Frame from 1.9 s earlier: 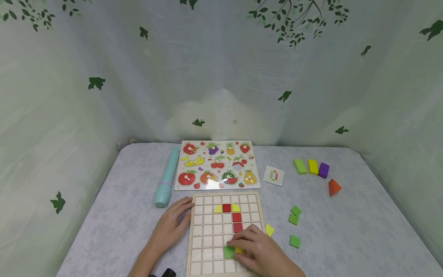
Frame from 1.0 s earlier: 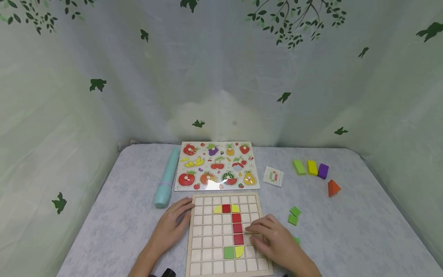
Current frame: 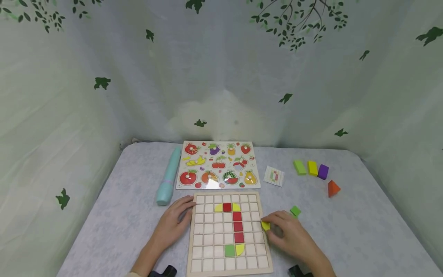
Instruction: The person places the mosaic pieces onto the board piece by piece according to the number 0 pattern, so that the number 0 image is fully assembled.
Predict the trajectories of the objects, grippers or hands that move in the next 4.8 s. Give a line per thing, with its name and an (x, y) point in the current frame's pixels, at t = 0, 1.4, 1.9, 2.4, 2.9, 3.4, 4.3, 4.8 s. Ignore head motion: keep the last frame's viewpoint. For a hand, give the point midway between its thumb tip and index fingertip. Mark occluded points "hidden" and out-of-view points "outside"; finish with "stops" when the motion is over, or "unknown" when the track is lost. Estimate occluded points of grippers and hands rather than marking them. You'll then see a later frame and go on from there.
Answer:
yellow quarter-circle tile: (266, 225) (220, 252) stops
green square tile: (296, 211) (296, 211) (296, 211) (296, 211) (297, 211) (293, 210) (232, 216) (220, 218)
right hand: (257, 227) (210, 253) (226, 233) (268, 212) (287, 212) (283, 210) (224, 217) (212, 220)

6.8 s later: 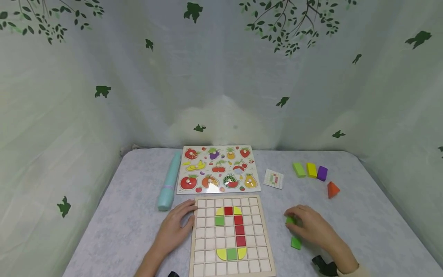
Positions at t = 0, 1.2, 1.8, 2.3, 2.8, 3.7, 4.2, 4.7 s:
green square tile: (291, 222) (228, 227) (220, 231) stops
green square tile: (296, 243) (296, 243) (296, 243) hidden hidden (293, 240) (265, 230) (231, 235)
right hand: (278, 220) (217, 232) (211, 234) (237, 230) (269, 231) (285, 243) (257, 232) (224, 238)

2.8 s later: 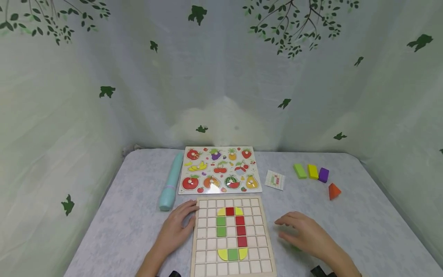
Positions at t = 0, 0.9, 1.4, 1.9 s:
green square tile: hidden (294, 241) (267, 230) (232, 235)
right hand: (270, 231) (286, 244) (258, 233) (225, 238)

